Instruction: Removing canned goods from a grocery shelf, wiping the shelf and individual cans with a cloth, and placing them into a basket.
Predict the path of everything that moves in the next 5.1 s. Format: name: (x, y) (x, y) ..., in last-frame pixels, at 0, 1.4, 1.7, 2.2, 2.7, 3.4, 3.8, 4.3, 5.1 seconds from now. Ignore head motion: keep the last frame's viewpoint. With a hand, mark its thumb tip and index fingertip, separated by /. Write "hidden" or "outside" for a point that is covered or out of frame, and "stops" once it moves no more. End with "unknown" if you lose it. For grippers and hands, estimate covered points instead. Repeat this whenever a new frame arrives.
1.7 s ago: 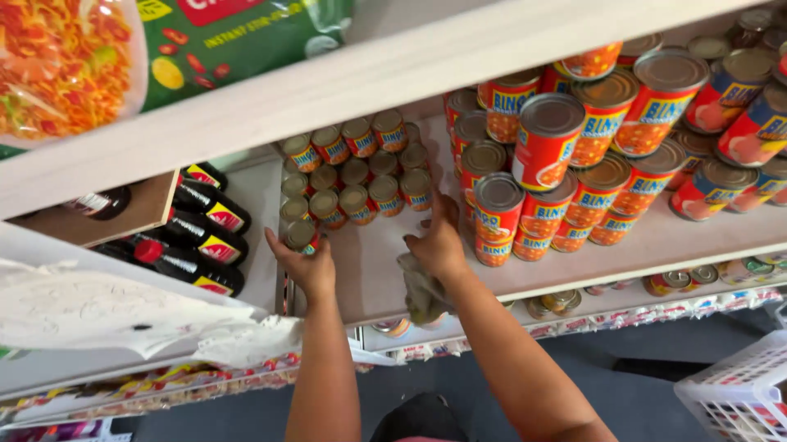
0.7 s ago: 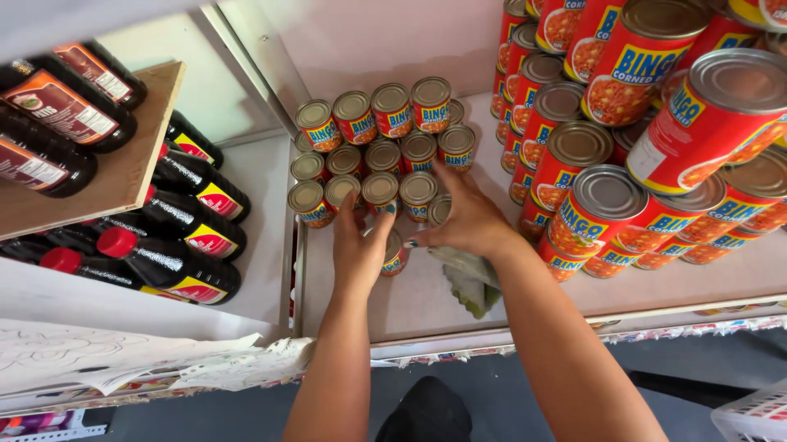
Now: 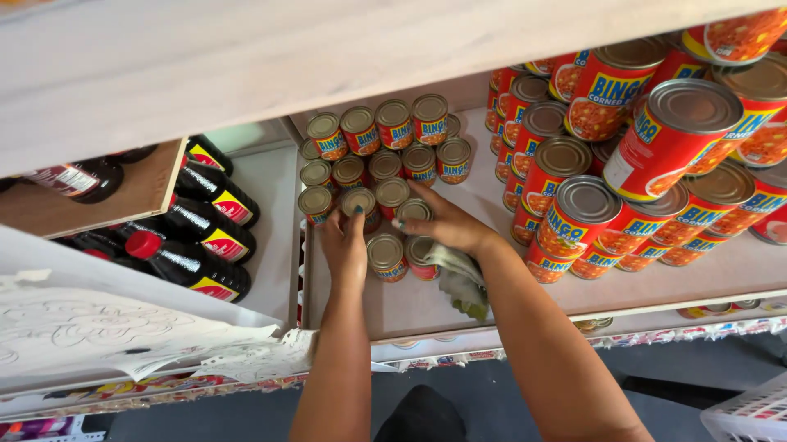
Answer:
grey-green cleaning cloth: (460, 282) (514, 290) (571, 318) outside outside outside (762, 390) (464, 283) hidden
bunch of small red cans: (391, 230) (401, 245) (420, 266) outside outside hidden hidden hidden hidden
left hand: (364, 207)/(346, 205) (376, 224)/(399, 198) (364, 269)/(382, 199) outside outside outside (742, 404)/(733, 363) (352, 191)/(305, 177) (397, 184)/(367, 163)
right hand: (396, 225)/(408, 180) (407, 310)/(405, 225) (450, 312)/(448, 248) outside outside outside (785, 398)/(768, 341) (458, 244)/(460, 209) (429, 176)/(447, 154)

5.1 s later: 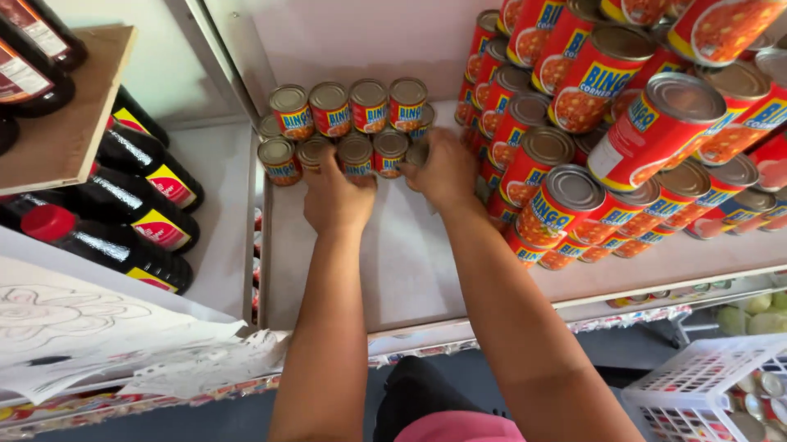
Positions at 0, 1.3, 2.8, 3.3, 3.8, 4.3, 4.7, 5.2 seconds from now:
grey-green cleaning cloth: hidden (461, 214) outside outside (489, 355) (398, 180) (398, 173) (621, 342)
bunch of small red cans: (369, 157) (367, 180) outside hidden hidden hidden hidden hidden
bunch of small red cans: (369, 106) (369, 106) (369, 106) (369, 106) (369, 106) (385, 101) (388, 108) (486, 293)
left hand: (368, 177)/(334, 152) (346, 169)/(339, 135) outside/(751, 424) (758, 404)/(770, 375) (378, 173)/(351, 139) (390, 130)/(374, 64) (377, 127)/(354, 98) (440, 329)/(462, 254)
right hand: (404, 170)/(424, 147) (389, 203)/(384, 192) outside outside (456, 305)/(474, 217) (410, 133)/(443, 76) (402, 127)/(430, 82) (579, 324)/(656, 255)

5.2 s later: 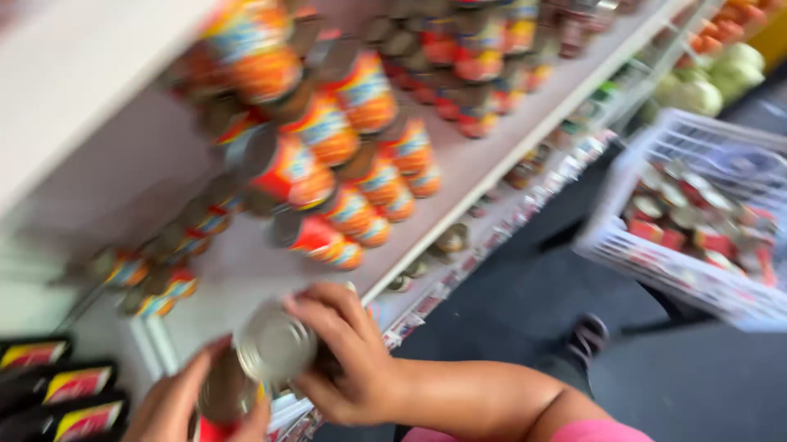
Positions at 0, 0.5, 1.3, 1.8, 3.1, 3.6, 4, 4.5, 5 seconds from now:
grey-green cleaning cloth: (481, 261) outside (660, 257) (374, 370) (270, 216) (284, 249) (426, 271) (687, 312) (714, 287)
bunch of small red cans: (258, 362) (719, 214) hidden hidden hidden hidden hidden hidden hidden
bunch of small red cans: hidden hidden hidden (168, 272) (183, 249) (212, 253) (207, 414) (648, 230) (681, 229)
left hand: (254, 401)/(229, 344) (686, 236)/(692, 201) (619, 253)/(625, 215) (183, 310)/(141, 317) (199, 249)/(159, 263) (246, 257)/(202, 251) (288, 422)/(225, 398) (620, 270)/(627, 227) (652, 259)/(652, 234)
right hand: (298, 366)/(290, 303) (713, 250)/(735, 210) (662, 225)/(652, 196) (362, 342)/(331, 357) (217, 225)/(210, 183) (246, 258)/(225, 225) (269, 396)/(222, 371) (637, 275)/(658, 238) (678, 251)/(697, 229)

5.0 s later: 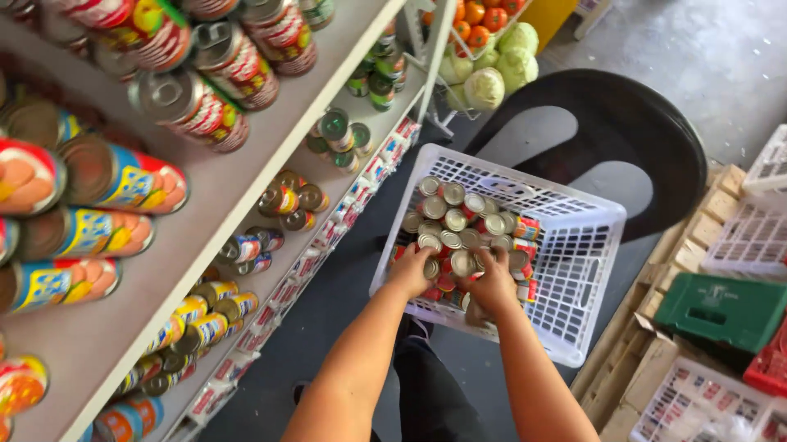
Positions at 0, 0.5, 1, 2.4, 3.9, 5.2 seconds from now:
grey-green cleaning cloth: (480, 314) (339, 381) outside outside (481, 307) (495, 324)
white plastic basket: (498, 252) (498, 252) (498, 252) (498, 252) (498, 252) (477, 233)
black plastic chair: (590, 147) (590, 147) (590, 147) (590, 147) (590, 147) (565, 140)
left hand: (437, 282)/(437, 253) (259, 412)/(246, 376) outside outside (386, 277)/(368, 237) (371, 303)/(385, 310)
right hand: (451, 281)/(469, 251) (320, 343)/(305, 316) outside outside (475, 330)/(481, 321) (502, 345)/(497, 312)

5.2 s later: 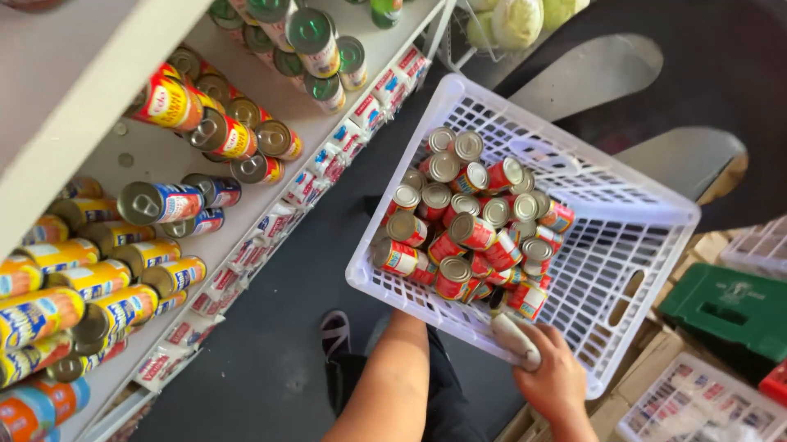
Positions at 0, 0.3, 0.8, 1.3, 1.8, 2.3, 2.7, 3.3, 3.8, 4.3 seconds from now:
grey-green cleaning cloth: (514, 340) (515, 348) outside outside (416, 273) (293, 409) outside hidden hidden outside
white plastic basket: (523, 236) (517, 238) (420, 358) (368, 394) (269, 428) stops
black plastic chair: (652, 110) (640, 128) (545, 221) (461, 264) stops
small red Bingo can: hidden hidden hidden hidden (411, 268) (326, 342) outside outside outside outside
left hand: (360, 286)/(374, 294) (356, 300)/(365, 308) (320, 339)/(321, 341) (256, 409)/(251, 399) outside outside outside outside outside outside
right hand: (521, 367)/(518, 325) (516, 375)/(517, 332) outside/(434, 423) outside/(415, 438) (406, 274)/(418, 261) unknown

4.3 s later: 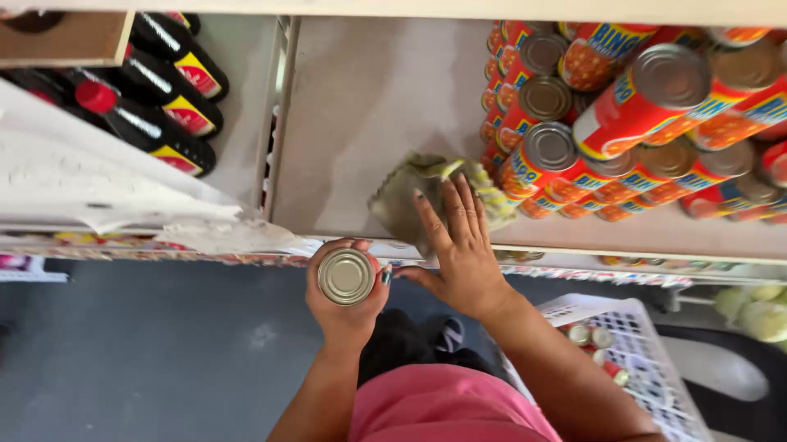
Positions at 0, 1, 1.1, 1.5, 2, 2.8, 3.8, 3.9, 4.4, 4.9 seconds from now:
grey-green cleaning cloth: (430, 199) (372, 105) (471, 67) (311, 50) (443, 207) (598, 238) (414, 272) (405, 279) (401, 300) (394, 294)
small red Bingo can: (346, 275) (319, 302) (313, 306) (334, 306) (343, 299) (369, 317) (405, 307) hidden hidden hidden
left hand: (391, 270)/(346, 246) (357, 297)/(325, 275) (351, 300)/(320, 278) (361, 309)/(337, 285) (372, 321)/(357, 277) (388, 342)/(383, 298) (435, 332)/(426, 288) (431, 335)/(421, 290) (433, 352)/(424, 304) (426, 351)/(427, 309)
right hand: (396, 267)/(412, 198) (391, 141)/(373, 132) (454, 97)/(453, 75) (322, 80)/(303, 71) (453, 245)/(436, 228) (609, 279)/(598, 245) (424, 333)/(416, 313) (421, 341)/(413, 321) (428, 367)/(405, 333) (419, 369)/(394, 331)

